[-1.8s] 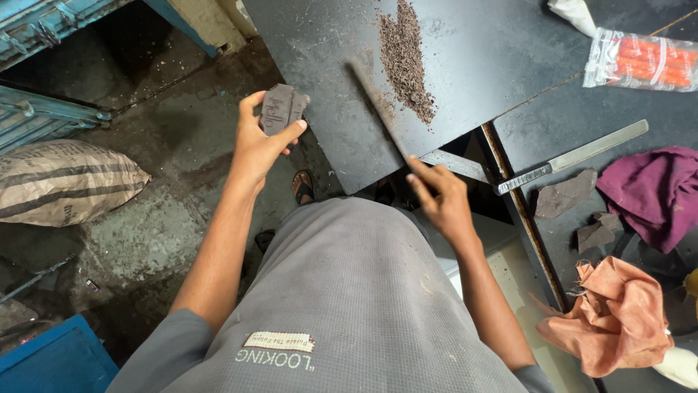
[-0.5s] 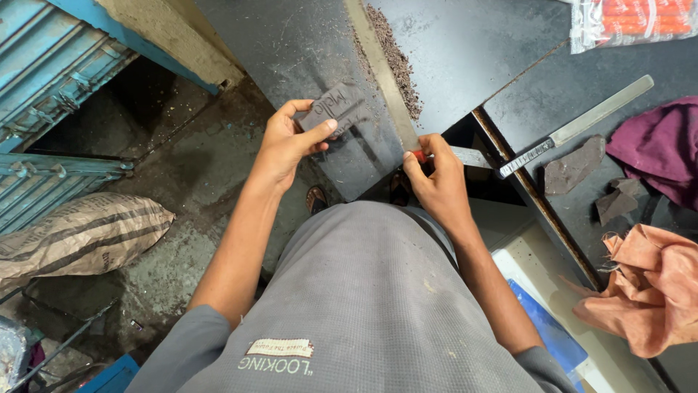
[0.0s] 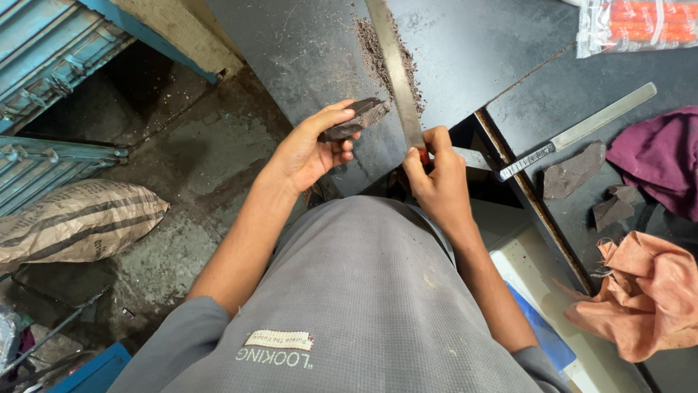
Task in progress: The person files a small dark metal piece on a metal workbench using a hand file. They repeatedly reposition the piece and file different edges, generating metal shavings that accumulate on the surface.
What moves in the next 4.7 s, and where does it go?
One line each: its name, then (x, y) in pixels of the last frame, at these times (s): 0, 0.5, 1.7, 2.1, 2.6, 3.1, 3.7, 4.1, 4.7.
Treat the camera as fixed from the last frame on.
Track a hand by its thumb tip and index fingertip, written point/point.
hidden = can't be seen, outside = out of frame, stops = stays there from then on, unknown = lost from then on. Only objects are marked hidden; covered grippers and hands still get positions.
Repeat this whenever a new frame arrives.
dark brown chocolate-like block: (356, 119) (336, 121) (345, 100) (347, 101) (344, 111) (337, 111) (339, 114) (336, 111) (334, 110)
long steel blade with red handle: (398, 79) (356, 103) (342, 70) (341, 64) (342, 66) (326, 60) (319, 63) (330, 61) (326, 66)
left hand: (347, 111)/(358, 102) (356, 143)/(331, 95) (317, 111)/(327, 92) (320, 121)/(330, 98) (321, 115)/(330, 99) (315, 118)/(322, 99) stops
right hand: (411, 147)/(420, 146) (390, 156)/(400, 152) (369, 142)/(380, 142) (371, 145)/(382, 145) (368, 136)/(382, 141) (355, 130)/(366, 135) (349, 132)/(360, 133) (357, 134)/(371, 141) (348, 129)/(359, 127)

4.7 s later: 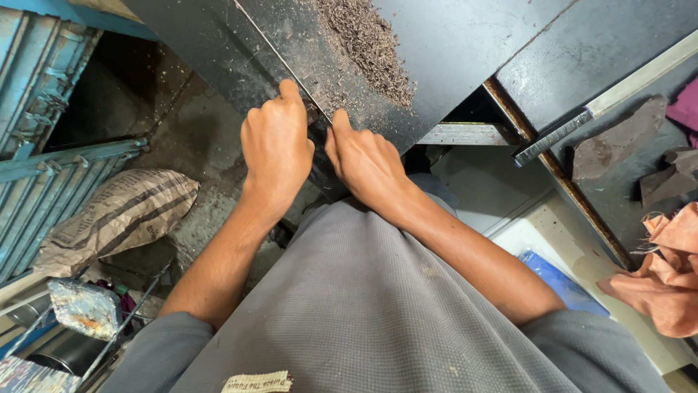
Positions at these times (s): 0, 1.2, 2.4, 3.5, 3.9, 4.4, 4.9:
dark brown chocolate-like block: (311, 115) (311, 111) (297, 116) (304, 127) (312, 134) (302, 131) (300, 129)
long steel blade with red handle: (288, 68) (306, 76) (312, 97) (304, 87) (293, 79) (295, 85) (279, 78)
left hand: (296, 129)/(289, 108) (300, 115)/(287, 94) (294, 132)/(283, 102) (292, 133)/(298, 118) (293, 143)/(298, 136) (298, 139)/(297, 127) (284, 142)/(287, 131)
right hand: (330, 136)/(343, 129) (326, 132)/(342, 136) (335, 153)/(353, 147) (343, 180)/(344, 161) (346, 166)/(348, 144) (344, 170)/(347, 156) (337, 162)/(336, 142)

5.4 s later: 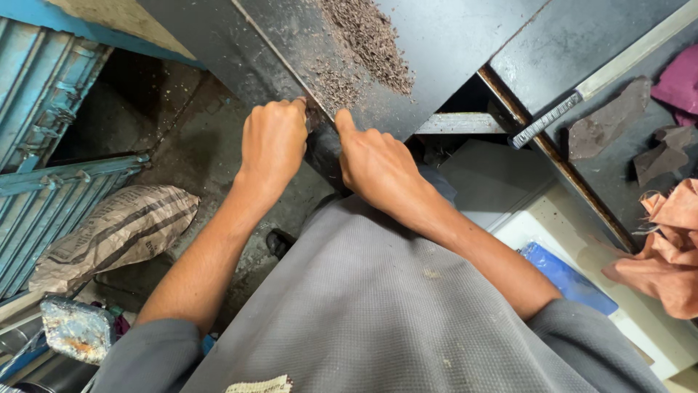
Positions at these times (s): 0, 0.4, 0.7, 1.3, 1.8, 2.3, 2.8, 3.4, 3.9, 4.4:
dark brown chocolate-like block: (311, 115) (310, 117) (311, 118) (304, 103) (302, 104) (298, 100) (298, 99) (300, 95) (295, 87) (267, 117)
long steel blade with red handle: (288, 68) (282, 72) (278, 68) (289, 60) (282, 53) (276, 51) (281, 61) (285, 63) (276, 46) (303, 64)
left hand: (294, 122)/(297, 111) (293, 118)/(294, 115) (291, 123)/(292, 121) (295, 118)/(288, 109) (295, 117)/(287, 104) (291, 112)/(278, 99) (288, 111)/(279, 94) (290, 109)/(279, 92) (284, 105)/(277, 104) (283, 131)/(272, 123)
right hand: (352, 150)/(352, 131) (354, 151)/(347, 127) (349, 147)/(340, 117) (337, 145)/(342, 131) (325, 131)/(324, 108) (332, 130)/(333, 106) (329, 133)/(327, 111) (325, 142)/(336, 122) (321, 127)/(322, 91) (336, 133)/(352, 118)

